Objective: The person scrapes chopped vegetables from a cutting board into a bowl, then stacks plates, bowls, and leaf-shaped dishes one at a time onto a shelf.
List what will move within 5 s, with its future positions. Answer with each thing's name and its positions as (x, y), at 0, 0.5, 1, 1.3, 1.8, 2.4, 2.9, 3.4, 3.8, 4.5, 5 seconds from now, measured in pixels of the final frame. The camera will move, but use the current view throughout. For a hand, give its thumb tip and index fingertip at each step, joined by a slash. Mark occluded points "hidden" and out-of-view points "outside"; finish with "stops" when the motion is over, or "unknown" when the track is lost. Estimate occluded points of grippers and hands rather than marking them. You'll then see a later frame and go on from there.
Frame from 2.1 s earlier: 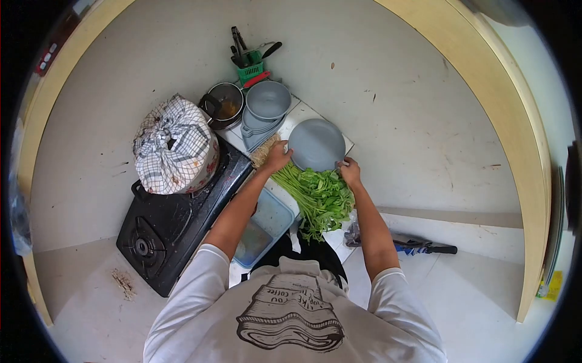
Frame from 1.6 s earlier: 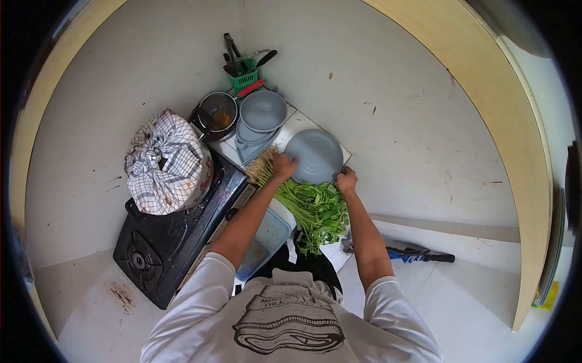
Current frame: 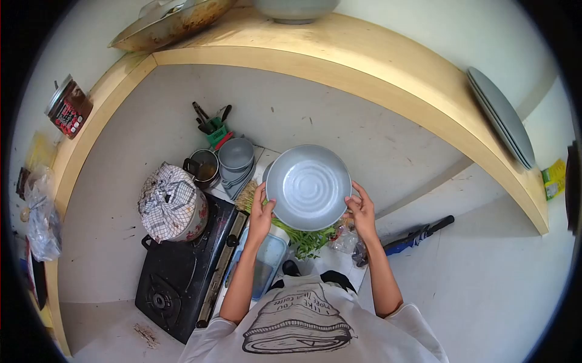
round grey plate: (308, 187) (364, 221) (491, 216) (534, 130) (500, 90) (492, 99) (503, 111) stops
left hand: (272, 198)/(267, 184) (316, 231)/(323, 218) (486, 245)/(476, 198) (551, 120)/(530, 96) (492, 73)/(474, 56) (481, 82)/(464, 68) (511, 131)/(481, 71) (511, 137)/(498, 74) (304, 182)/(302, 170) (258, 204)/(256, 197) (268, 186)/(262, 183)
right hand: (347, 197)/(350, 182) (413, 233)/(418, 212) (527, 251)/(536, 224) unknown

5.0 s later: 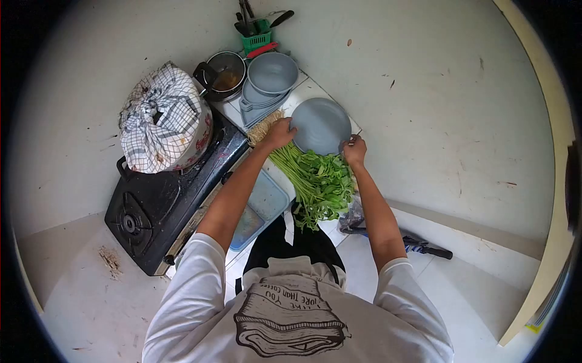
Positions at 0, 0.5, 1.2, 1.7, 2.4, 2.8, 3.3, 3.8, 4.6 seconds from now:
round grey plate: (320, 126) (322, 127) (321, 126) (330, 179) (437, 304) (502, 356) hidden hidden hidden
left hand: (297, 128)/(291, 120) (310, 122)/(293, 112) (281, 110)/(285, 105) (267, 158)/(277, 148) (392, 325)/(406, 298) unknown
right hand: (344, 141)/(352, 136) (346, 145)/(352, 137) (360, 151)/(370, 136) (378, 212)/(396, 187) (451, 324)/(473, 307) unknown

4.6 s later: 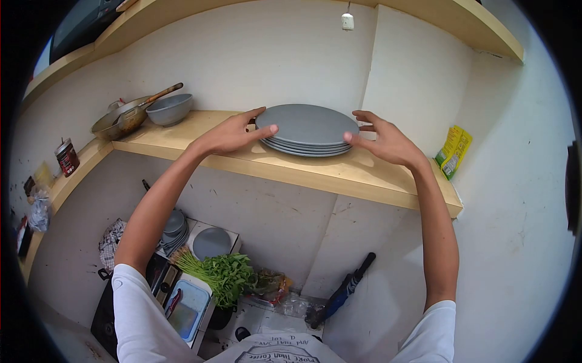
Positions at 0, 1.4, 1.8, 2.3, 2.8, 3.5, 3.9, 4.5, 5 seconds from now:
round grey plate: (212, 243) (212, 243) (212, 243) (209, 243) (215, 244) (200, 248) (213, 251) (258, 257) (306, 184)
left hand: (275, 130)/(259, 109) (160, 238)/(159, 232) (173, 255)/(174, 251) (191, 247)/(189, 242) (198, 243)/(196, 241) (175, 245)/(179, 245) (179, 249)/(184, 248) (201, 264)/(206, 253) (216, 181)/(224, 156)
right hand: (345, 137)/(361, 117) (213, 244)/(212, 238) (219, 249)/(219, 249) (224, 244)/(230, 240) (231, 248)/(233, 245) (217, 244)/(218, 244) (230, 243)/(230, 246) (292, 262)/(291, 250) (383, 182)/(376, 165)

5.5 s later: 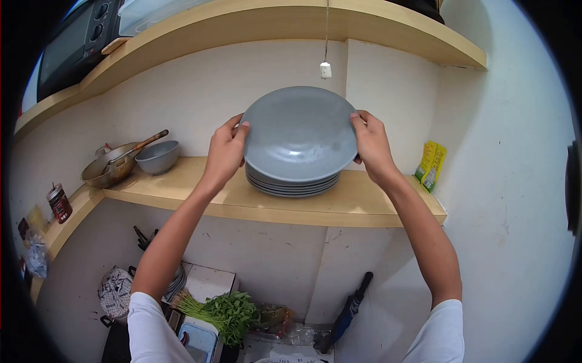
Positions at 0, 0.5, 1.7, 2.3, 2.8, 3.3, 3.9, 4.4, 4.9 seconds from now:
round grey plate: (299, 133) (296, 154) (292, 162) (292, 167) stops
grey bowl: (169, 267) (169, 267) (169, 267) (169, 267) (169, 267) (169, 267) (169, 267) (169, 268) (176, 280)
left hand: (246, 124)/(247, 119) (256, 148)/(251, 142) (264, 181)/(245, 151) (203, 255)/(200, 241) (169, 311)/(168, 306) (158, 308)/(160, 307) (159, 273)/(155, 273) (161, 277)/(150, 269) (166, 290)/(149, 272)
right hand: (354, 116)/(345, 122) (339, 151)/(344, 149) (319, 173)/(337, 155) (254, 262)/(252, 241) (204, 295)/(206, 291) (192, 306)/(194, 305) (173, 265)/(181, 270) (172, 265)/(177, 263) (179, 297)/(182, 265)

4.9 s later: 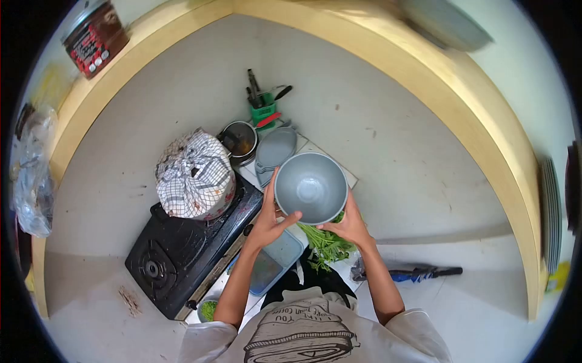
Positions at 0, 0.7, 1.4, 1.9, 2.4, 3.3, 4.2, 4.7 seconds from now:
grey bowl: (311, 188) (412, 270) hidden (567, 201) (566, 205) stops
left hand: (300, 216)/(276, 171) (397, 326)/(410, 250) unknown
right hand: (315, 227)/(339, 178) (405, 321)/(461, 270) unknown

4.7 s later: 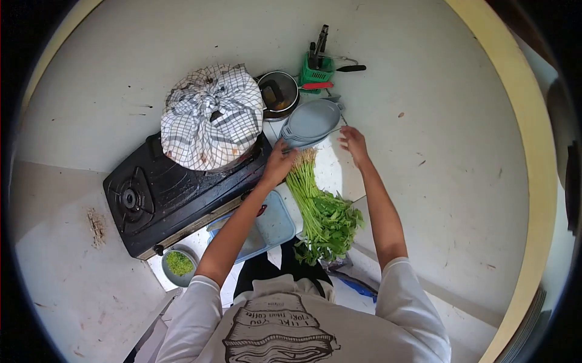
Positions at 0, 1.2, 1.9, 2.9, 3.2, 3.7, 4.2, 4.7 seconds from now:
grey oval dish with handles: (313, 119) (323, 138) (309, 240) (423, 362) outside hidden (550, 265) (546, 267)
left hand: (295, 148)/(283, 139) (294, 150)/(288, 142) (263, 254)/(263, 238) outside unknown
right hand: (343, 131)/(341, 128) (359, 136)/(360, 134) (352, 260)/(351, 255) outside unknown

